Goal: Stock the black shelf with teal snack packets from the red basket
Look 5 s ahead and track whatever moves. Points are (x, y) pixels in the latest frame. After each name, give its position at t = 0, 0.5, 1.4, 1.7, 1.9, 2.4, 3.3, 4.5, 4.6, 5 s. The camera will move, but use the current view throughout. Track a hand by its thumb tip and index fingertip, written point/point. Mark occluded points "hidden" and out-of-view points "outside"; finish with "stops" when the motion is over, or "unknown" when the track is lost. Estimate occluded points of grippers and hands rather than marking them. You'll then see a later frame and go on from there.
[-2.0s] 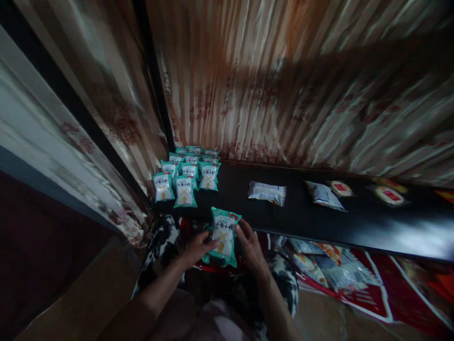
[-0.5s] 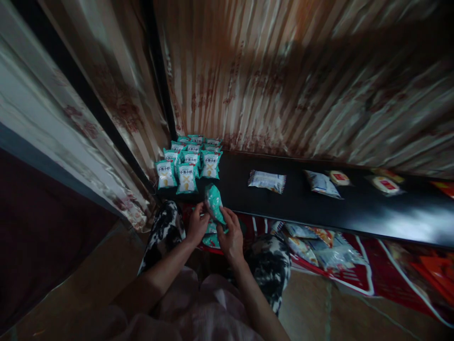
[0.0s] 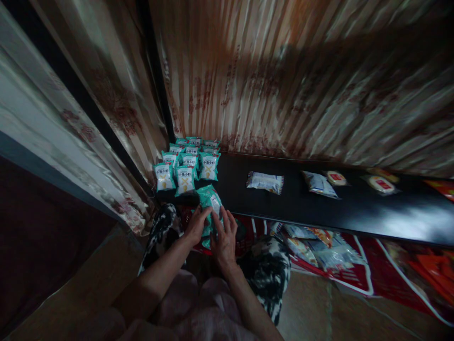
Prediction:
teal snack packet: (211, 205) (208, 205) (204, 206) (207, 208) (211, 208) (215, 206) (212, 197) (212, 180) (212, 180) (212, 176)
left hand: (210, 208)/(211, 205) (208, 201)/(208, 201) (204, 207)/(203, 202) (205, 209)/(206, 203) (207, 210)/(207, 204) (210, 215)/(208, 207) (205, 207)/(202, 201) (206, 200)/(207, 187) stops
right hand: (218, 233)/(213, 211) (211, 235)/(206, 216) (205, 226)/(211, 211) (206, 223)/(215, 208) (209, 220)/(217, 209) (219, 215)/(220, 209) (214, 208)/(217, 203) (213, 188)/(217, 186) (213, 187)/(218, 185) (212, 184)/(217, 181)

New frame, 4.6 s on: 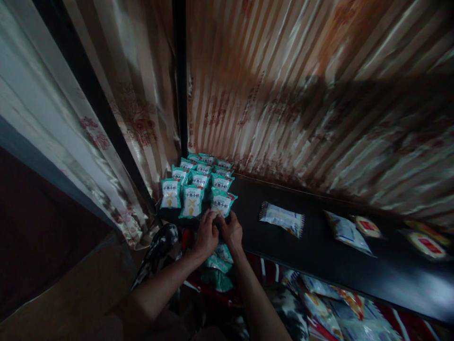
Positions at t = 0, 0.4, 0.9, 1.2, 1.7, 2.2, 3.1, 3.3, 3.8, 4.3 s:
teal snack packet: (216, 279) (216, 279) (216, 279) (216, 279) (216, 279) (216, 279) (216, 279) (214, 276) (212, 275) (214, 263)
left hand: (213, 228)/(216, 214) (213, 226)/(216, 212) (213, 226)/(215, 210) (212, 227)/(214, 209) (211, 226)/(213, 207) (211, 226)/(213, 207) (206, 271)/(214, 257) (199, 280)/(204, 266) (202, 275)/(205, 268) (203, 249)/(200, 247)
right hand: (222, 215)/(226, 212) (221, 211)/(226, 207) (220, 210)/(224, 206) (220, 210)/(226, 204) (217, 209)/(225, 202) unknown

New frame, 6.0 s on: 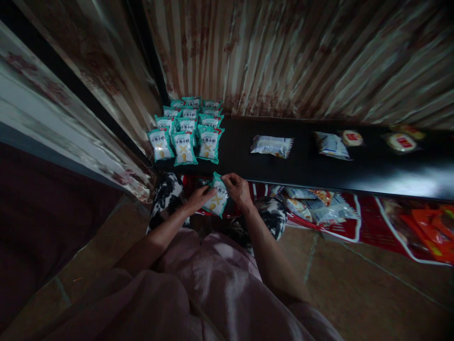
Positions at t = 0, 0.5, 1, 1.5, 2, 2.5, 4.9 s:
teal snack packet: (216, 195) (215, 196) (213, 194) (211, 189) (213, 188) (208, 181) (191, 172)
left hand: (216, 191)/(216, 193) (216, 191)/(216, 191) (212, 188)/(212, 189) (208, 184)/(209, 186) (206, 185)/(209, 189) (201, 179)/(205, 180) (191, 174)/(191, 170)
right hand: (224, 177)/(223, 182) (222, 178)/(221, 182) (222, 179)/(222, 174) (215, 190)/(215, 180) (212, 200)/(214, 186) (208, 195)/(220, 178) (200, 192)/(204, 180)

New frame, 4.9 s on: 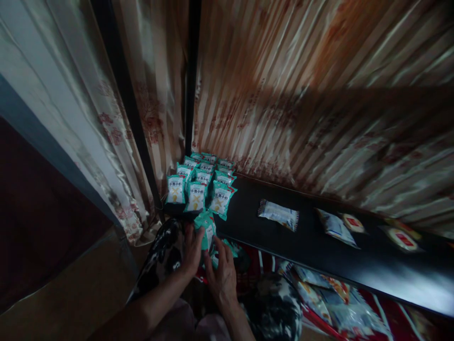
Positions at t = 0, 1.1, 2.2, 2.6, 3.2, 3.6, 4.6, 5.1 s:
teal snack packet: (206, 230) (220, 225) (222, 206) (223, 208) (222, 204) stops
left hand: (201, 229)/(199, 223) (212, 232)/(211, 220) (211, 223)/(215, 209) (213, 219)/(212, 206) (213, 213)/(212, 203) (212, 216)/(212, 203) (210, 219)/(212, 204) (210, 219)/(211, 205)
right hand: (208, 253)/(213, 239) (221, 234)/(223, 226) (220, 217)/(225, 208) (220, 214)/(227, 206) (219, 209)/(224, 202) (218, 211)/(225, 203) (216, 211)/(223, 205) unknown

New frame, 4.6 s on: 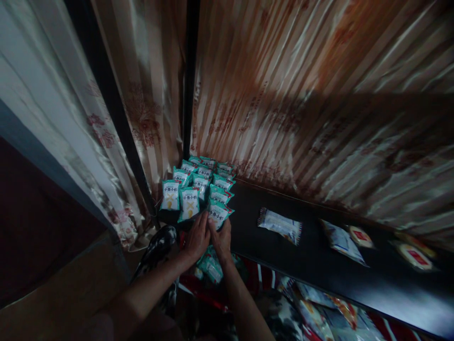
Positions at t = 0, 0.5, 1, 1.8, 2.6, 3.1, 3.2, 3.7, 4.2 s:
left hand: (206, 229)/(208, 213) (205, 229)/(207, 213) (196, 216)/(186, 202) (196, 211)/(191, 195) (197, 208)/(192, 192) (199, 209)/(191, 194) (199, 209)/(192, 194) (203, 229)/(205, 214) (206, 227)/(209, 212)

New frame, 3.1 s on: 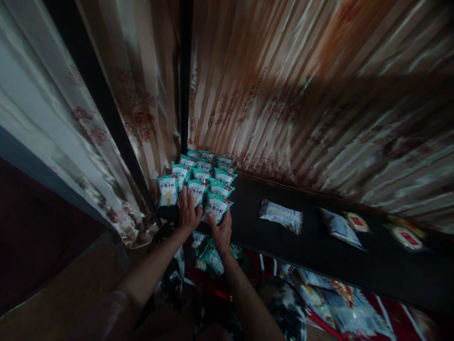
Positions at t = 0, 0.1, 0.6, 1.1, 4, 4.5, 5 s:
left hand: (201, 205)/(192, 190) (200, 205)/(193, 190) (206, 224)/(207, 209) (209, 223)/(212, 208) (219, 216)/(214, 197) stops

